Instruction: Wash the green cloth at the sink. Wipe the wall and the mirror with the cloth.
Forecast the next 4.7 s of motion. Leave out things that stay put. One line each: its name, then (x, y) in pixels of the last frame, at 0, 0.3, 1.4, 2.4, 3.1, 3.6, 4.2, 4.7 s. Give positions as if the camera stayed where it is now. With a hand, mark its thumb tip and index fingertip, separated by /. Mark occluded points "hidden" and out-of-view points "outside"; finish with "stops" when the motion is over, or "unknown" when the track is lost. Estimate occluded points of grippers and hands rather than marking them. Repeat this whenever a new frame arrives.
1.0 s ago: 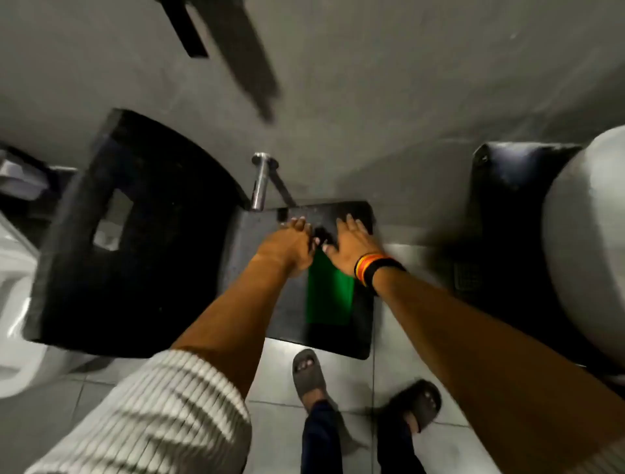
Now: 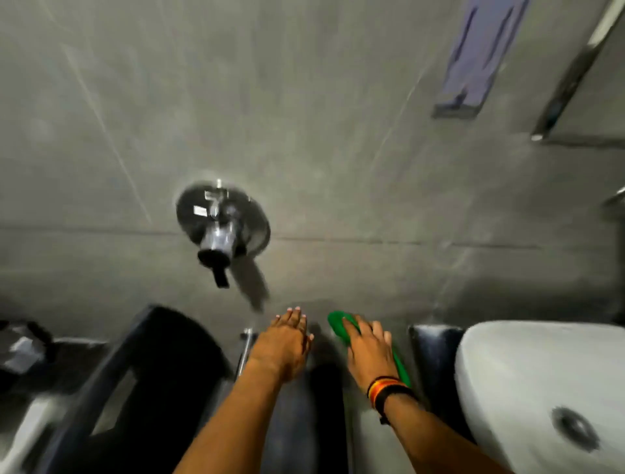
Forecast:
green cloth: (369, 348) (498, 131) outside hidden outside outside outside (554, 13)
left hand: (310, 334)/(302, 310) (405, 134)/(382, 131) outside outside outside outside outside (435, 20)/outside
right hand: (355, 357)/(345, 327) (473, 139)/(467, 81) outside unknown

